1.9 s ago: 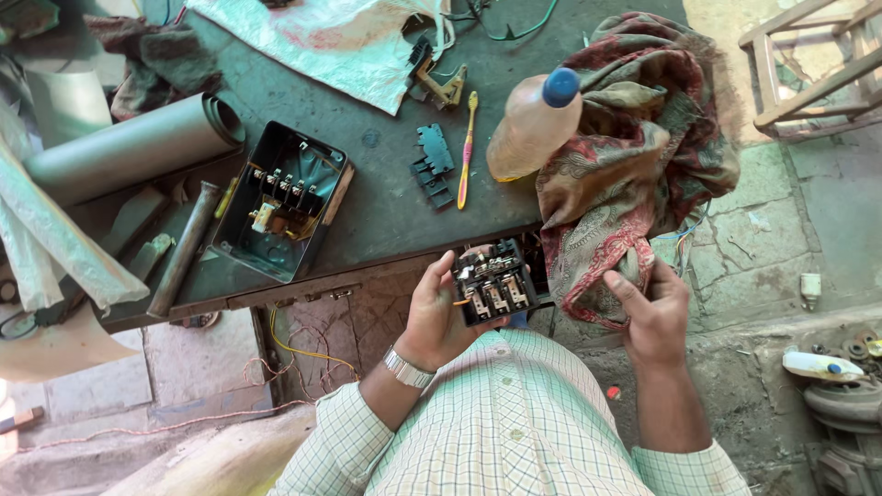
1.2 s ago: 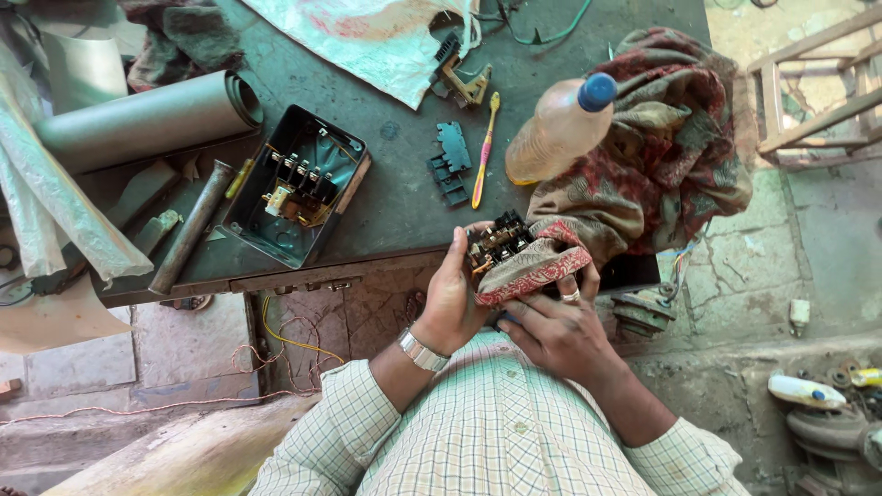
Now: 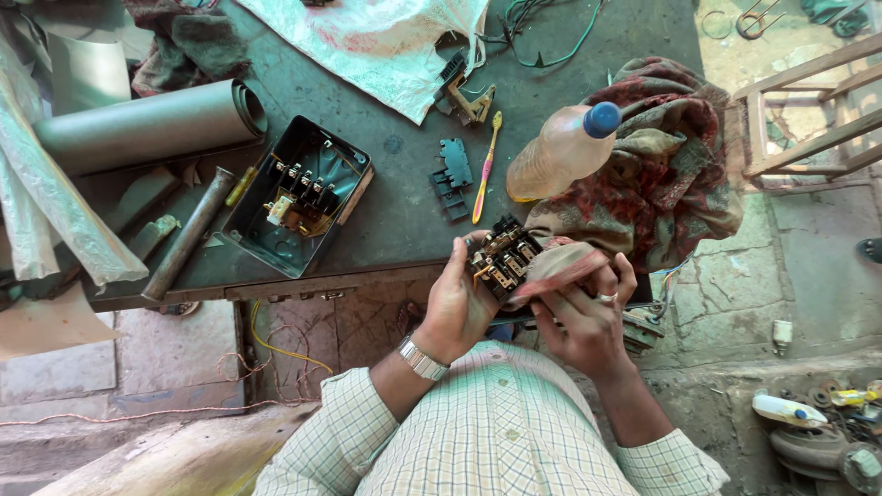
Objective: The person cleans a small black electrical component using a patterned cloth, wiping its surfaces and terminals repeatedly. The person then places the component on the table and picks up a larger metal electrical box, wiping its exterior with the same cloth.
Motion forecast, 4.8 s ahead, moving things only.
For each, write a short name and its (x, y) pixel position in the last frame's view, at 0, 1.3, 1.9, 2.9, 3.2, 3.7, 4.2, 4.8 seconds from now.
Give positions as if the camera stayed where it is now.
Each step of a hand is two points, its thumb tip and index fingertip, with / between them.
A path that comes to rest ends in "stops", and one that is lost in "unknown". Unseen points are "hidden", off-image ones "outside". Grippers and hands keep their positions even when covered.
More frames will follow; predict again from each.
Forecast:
small black electrical component: (506, 259) (535, 256) (506, 269) (512, 323) (516, 326) (507, 306) (509, 302) (501, 294)
red and grey patterned cloth: (645, 172) (641, 172) (633, 197) (649, 169) (651, 166) stops
left hand: (456, 239)/(490, 235) (509, 256)/(525, 220) (466, 235)/(508, 241) (506, 258)/(549, 279) (514, 262)/(552, 287) (504, 241)/(560, 281) (496, 238)/(556, 282) (486, 233)/(535, 262)
right hand: (525, 304)/(523, 286) (544, 295)/(551, 241) (626, 251)/(598, 255) (550, 305)/(523, 270) (552, 303)/(527, 272) (591, 300)/(553, 260) (613, 271)/(578, 251) (569, 308)/(546, 279)

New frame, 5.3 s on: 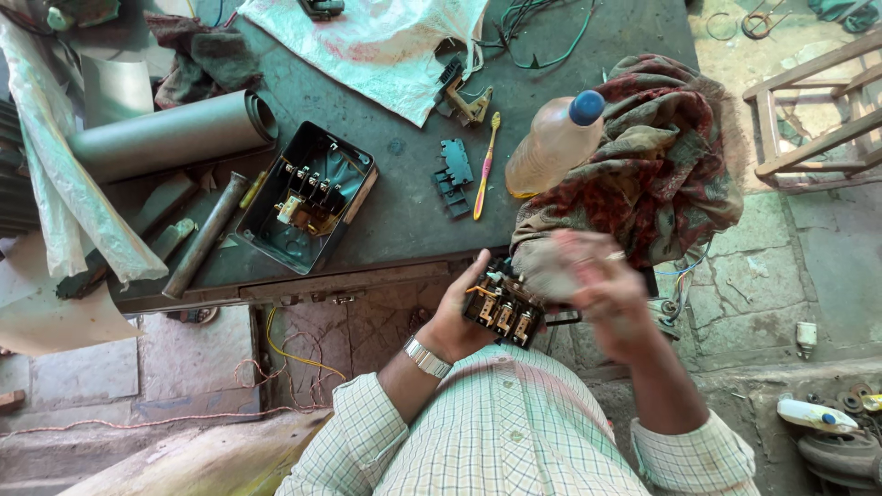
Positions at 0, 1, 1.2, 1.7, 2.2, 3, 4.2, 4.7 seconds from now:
small black electrical component: (504, 304) (504, 292) (462, 298) (311, 344) (224, 356) (372, 302) (487, 319) (475, 331)
red and grey patterned cloth: (645, 172) (648, 180) (636, 218) (614, 200) stops
small yellow-handled screwdriver: (252, 190) (252, 190) (252, 190) (252, 190) (261, 185) (535, 275) hidden hidden
left hand: (481, 249)/(539, 267) (463, 255)/(522, 254) (415, 266)/(476, 256) (254, 337)/(317, 297) (172, 357)/(226, 310) (328, 265)/(401, 265) (457, 271)/(516, 272) (444, 273)/(516, 288)
right hand: (579, 292)/(550, 278) (602, 284)/(584, 265) (584, 284)/(606, 294) (340, 259)/(347, 248) (270, 176)/(258, 160) (544, 268)/(526, 259) (573, 328)/(568, 296) (589, 310)/(608, 278)

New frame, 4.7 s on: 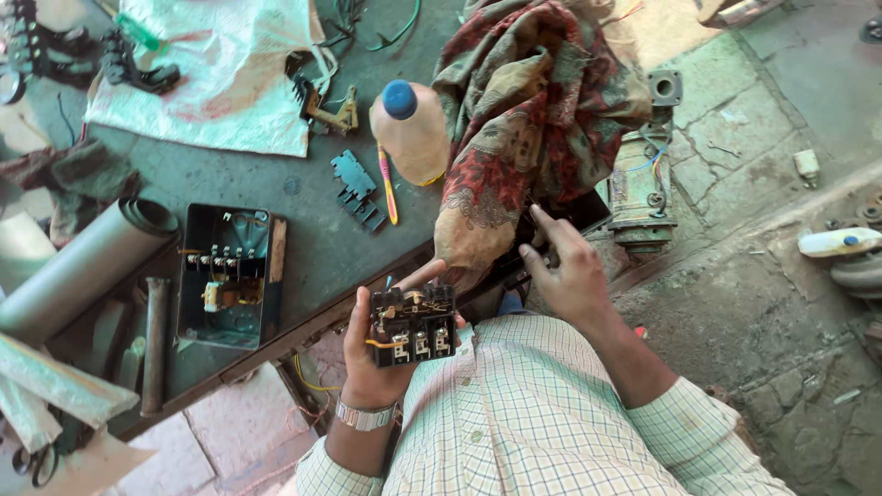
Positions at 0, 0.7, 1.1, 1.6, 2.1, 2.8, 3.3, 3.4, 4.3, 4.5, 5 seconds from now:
small black electrical component: (412, 324) (431, 306) (456, 305) (462, 304) (466, 288) (434, 323) (423, 311) (420, 304) (402, 307) (396, 309) (393, 308)
red and grey patterned cloth: (531, 110) (534, 128) (540, 133) (543, 129) (543, 118) (535, 119) (527, 119) (522, 119) (506, 110) stops
left hand: (356, 285)/(440, 265) (393, 269)/(448, 263) (424, 268)/(476, 267) (426, 267)/(478, 264) (425, 257)/(473, 247) (372, 318)/(432, 269) (362, 305)/(420, 259) (361, 295)/(419, 254) (358, 319)/(408, 263) (361, 326)/(400, 264) (351, 323)/(396, 262)
right hand: (532, 249)/(537, 210) (576, 240)/(598, 204) (572, 262)/(552, 234) (527, 257)/(517, 234) (536, 289)/(532, 262) (510, 269)/(505, 247) (494, 294)/(457, 288) (493, 291)/(460, 281) (458, 298)/(449, 278) (447, 301)/(434, 284) (448, 304)/(429, 291)

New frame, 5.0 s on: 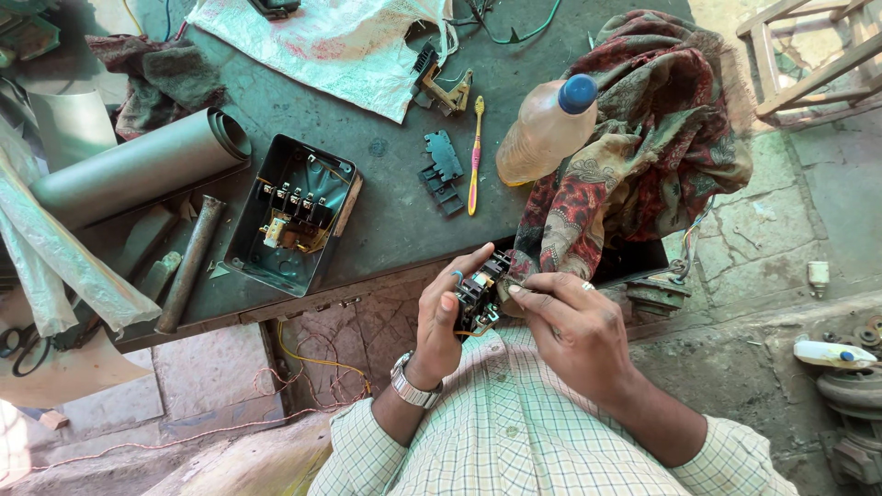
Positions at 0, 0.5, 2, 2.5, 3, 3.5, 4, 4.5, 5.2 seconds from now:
small black electrical component: (481, 293) (482, 295) (535, 278) (558, 276) (567, 267) (531, 271) (542, 252) (528, 248) (514, 251)
red and grey patterned cloth: (645, 135) (652, 138) (670, 137) (677, 134) (665, 138) (661, 144) (676, 144) (668, 140) (668, 143)
left hand: (445, 297)/(486, 249) (453, 307)/(485, 249) (540, 311)/(527, 256) (561, 306)/(545, 252) (579, 304)/(557, 250) (480, 260)/(516, 240) (516, 260)/(529, 236) (507, 260)/(513, 231) (495, 269)/(500, 235)
right hand: (528, 305)/(516, 288) (527, 307)/(520, 284) (602, 316)/(585, 295) (619, 312)/(598, 297) (624, 306)/(609, 290) (624, 291)/(613, 272) (590, 298)/(573, 278) (577, 308)/(553, 285) (565, 308)/(538, 281)

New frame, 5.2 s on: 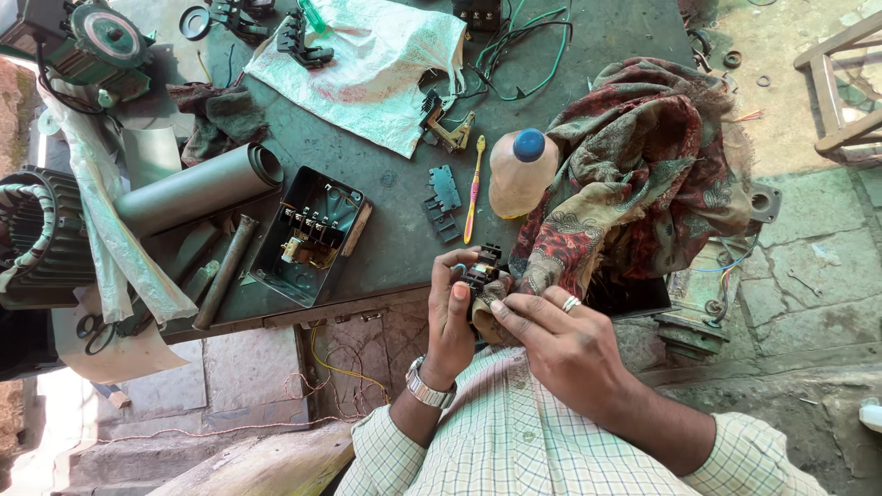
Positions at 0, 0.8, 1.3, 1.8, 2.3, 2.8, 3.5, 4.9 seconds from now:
red and grey patterned cloth: (634, 172) (625, 175) (629, 177) (632, 171) (637, 169) (628, 167) (624, 166) (654, 161)
left hand: (457, 287)/(476, 256) (451, 287)/(466, 255) (461, 290)/(464, 253) (461, 288)/(466, 254) (416, 257)/(466, 238) (423, 255)/(465, 231) (424, 271)/(464, 247) (438, 269)/(470, 245)
right hand: (529, 328)/(498, 300) (514, 320)/(492, 299) (480, 331)/(502, 291) (501, 315)/(496, 290) (647, 268)/(638, 246) (554, 299)/(550, 272) (528, 322)/(511, 291) (533, 306)/(522, 290)

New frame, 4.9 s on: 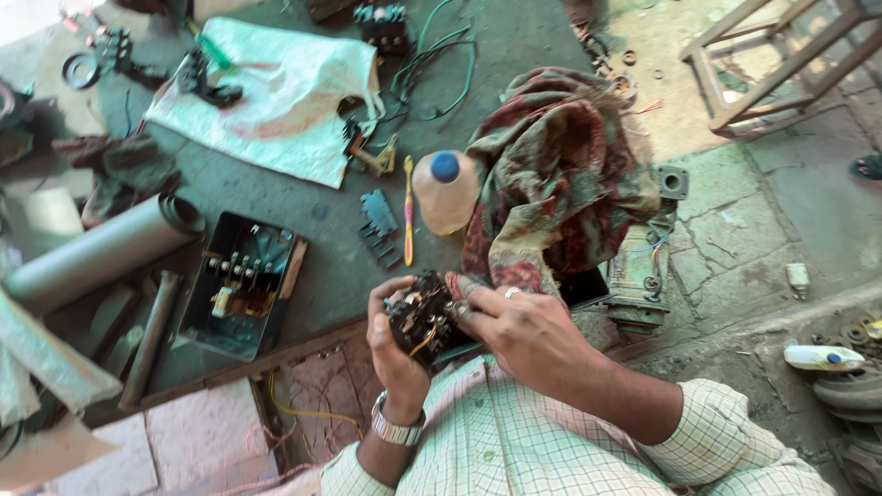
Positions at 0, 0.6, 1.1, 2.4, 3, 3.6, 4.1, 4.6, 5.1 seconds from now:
small black electrical component: (425, 318) (420, 320) (425, 323) (440, 326) (446, 329) (425, 309) (410, 300) (408, 299) (416, 304)
red and grey patterned cloth: (558, 179) (556, 186) (562, 186) (535, 182) (533, 183) (524, 195) (543, 207) (534, 198) (537, 196)
left hand: (375, 313)/(405, 282) (373, 314)/(405, 282) (383, 320)/(408, 286) (391, 296)/(436, 284) (398, 297)/(440, 289) (371, 295)/(416, 271) (367, 305)/(395, 269) (356, 306)/(384, 272) (370, 306)/(395, 274)
right hand: (475, 332)/(462, 318) (483, 331)/(470, 321) (494, 322)/(486, 305) (504, 326)/(488, 313) (502, 327)/(485, 318) (496, 345)/(487, 329) (451, 368)/(436, 350) (439, 363)/(428, 348) (445, 364)/(439, 356)

